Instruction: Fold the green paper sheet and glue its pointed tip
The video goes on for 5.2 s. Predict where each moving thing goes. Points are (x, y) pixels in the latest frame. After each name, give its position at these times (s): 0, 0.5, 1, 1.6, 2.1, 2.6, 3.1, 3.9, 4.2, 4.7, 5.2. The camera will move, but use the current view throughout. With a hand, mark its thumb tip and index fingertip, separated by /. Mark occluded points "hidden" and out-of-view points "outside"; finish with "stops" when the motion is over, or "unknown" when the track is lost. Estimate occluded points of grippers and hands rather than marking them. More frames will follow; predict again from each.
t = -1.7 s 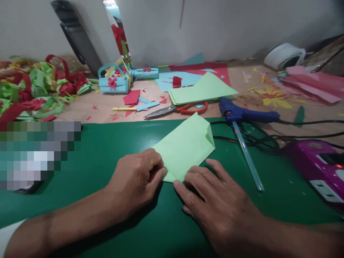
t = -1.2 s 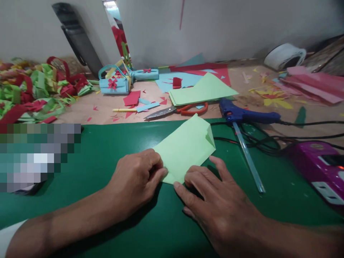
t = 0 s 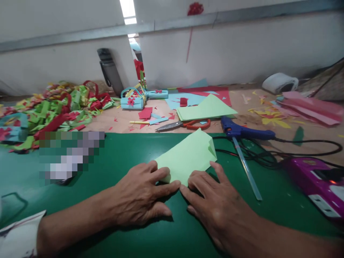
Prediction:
light green creased paper sheet: (186, 158) (184, 160) (183, 160) (183, 161) (182, 162) (178, 161) (178, 162) (178, 163) (178, 162) (179, 161) (178, 159)
left hand: (176, 221)/(182, 186) (160, 210)/(160, 185) (177, 230)/(173, 196) (173, 221)/(172, 197) (171, 225)/(171, 198) (165, 215)/(162, 205) (164, 209)/(157, 207) (166, 217)/(164, 200) (166, 215)/(164, 203) (178, 240)/(165, 218) outside/(174, 223)
right hand: (188, 200)/(180, 192) (188, 199)/(181, 196) (188, 200)/(181, 196) (187, 203)/(184, 198) (191, 194)/(193, 200) (177, 196)/(182, 194) (175, 197)/(183, 196) (190, 204)/(192, 198) (178, 196)/(183, 194) (179, 197)/(186, 196) (167, 184)/(175, 185)

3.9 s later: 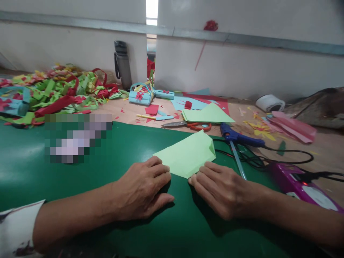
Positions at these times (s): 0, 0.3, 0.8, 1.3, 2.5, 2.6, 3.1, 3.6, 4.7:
left hand: (174, 198)/(170, 186) (173, 197)/(170, 188) (186, 215)/(171, 200) (193, 234)/(179, 205) (184, 204)/(172, 192) (182, 198)/(169, 190) (182, 198)/(168, 193) (178, 198)/(168, 190) (177, 198)/(168, 185)
right hand: (195, 189)/(195, 186) (185, 181)/(188, 182) (186, 183)/(190, 184) (174, 172)/(181, 174) (181, 175)/(185, 178) (181, 178)/(182, 177) (178, 183)/(182, 183) (192, 188)/(189, 186) (185, 182)/(179, 178)

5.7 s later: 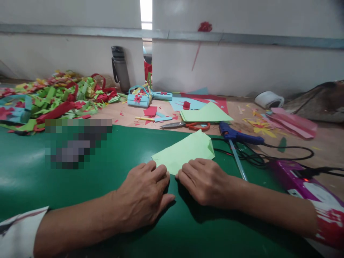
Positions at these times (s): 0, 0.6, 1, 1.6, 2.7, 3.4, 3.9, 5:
light green creased paper sheet: (184, 154) (185, 155) (187, 153) (190, 157) (188, 159) (187, 165) (188, 165) (184, 163)
left hand: (174, 196)/(166, 187) (174, 193)/(169, 186) (178, 181)/(171, 178) (182, 170)/(186, 170) (170, 170)/(178, 160) (178, 175)/(174, 154) (169, 171)/(175, 161) (168, 177)/(168, 178)
right hand: (183, 177)/(186, 180) (214, 176)/(203, 168) (202, 170)/(201, 169) (211, 174)/(200, 168) (210, 162)/(201, 159) (199, 172)/(195, 149) (209, 178)/(207, 172) (205, 179)/(212, 182)

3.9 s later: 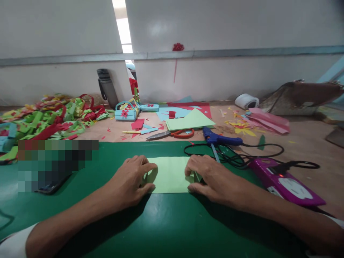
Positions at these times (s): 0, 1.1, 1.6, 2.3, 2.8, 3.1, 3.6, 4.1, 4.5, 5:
light green creased paper sheet: (170, 175) (166, 173) (165, 163) (168, 160) (166, 161) (162, 163) (162, 170) (163, 174) (164, 174) (167, 167)
left hand: (151, 183)/(158, 172) (150, 190)/(150, 192) (148, 175)/(145, 183) (147, 173)/(145, 179) (143, 178)/(154, 174) (152, 183)/(166, 175) (153, 192)/(167, 184) (156, 199)/(169, 191) (159, 201)/(170, 193) (159, 183)/(168, 167)
right hand: (190, 186)/(188, 180) (187, 187)/(193, 189) (187, 174)/(191, 182) (191, 172)/(191, 179) (193, 174)/(185, 168) (186, 182)/(179, 175) (198, 148)/(191, 145) (197, 154)/(189, 149) (188, 159)/(186, 148) (189, 152)/(192, 157)

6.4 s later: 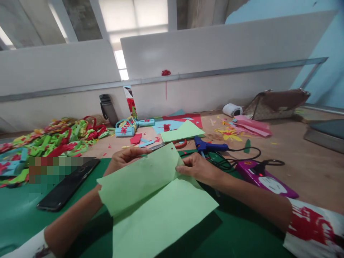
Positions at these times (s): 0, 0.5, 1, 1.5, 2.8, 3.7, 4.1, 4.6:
light green creased paper sheet: (156, 201) (164, 189) (166, 187) (167, 188) (158, 197) (157, 195) (157, 196) (160, 197)
left hand: (144, 154)/(145, 152) (162, 193)/(166, 191) (162, 204)/(172, 197) (160, 205)/(172, 190) (133, 170)/(130, 169) unknown
right hand: (177, 169)/(183, 177) (181, 163)/(191, 168) (180, 157)/(192, 164) (181, 166)/(180, 162) (170, 193)/(157, 191) (149, 222)/(139, 194) (149, 223)/(139, 194) (149, 224)/(145, 200)

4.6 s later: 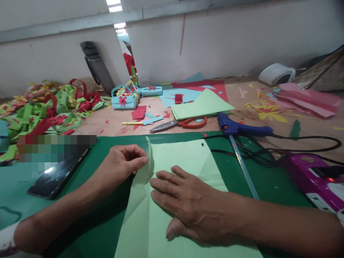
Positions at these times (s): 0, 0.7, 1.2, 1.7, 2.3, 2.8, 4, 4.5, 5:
light green creased paper sheet: (177, 204) (184, 204) (188, 204) (185, 203) (188, 202) (188, 198) (192, 203) stops
left hand: (152, 159)/(146, 162) (165, 161)/(159, 168) (164, 160)/(160, 166) (162, 160)/(153, 171) (168, 165)/(163, 172) (164, 159)/(160, 170) (162, 162)/(163, 168) (162, 163)/(161, 167) (168, 168)/(173, 165)
right hand: (163, 241)/(155, 200) (163, 234)/(159, 202) (162, 235)/(157, 202) (163, 245)/(157, 200) (162, 239)/(166, 208) (165, 230)/(163, 200) (165, 228)/(165, 204) (226, 159)/(218, 148) (208, 180)/(207, 149)

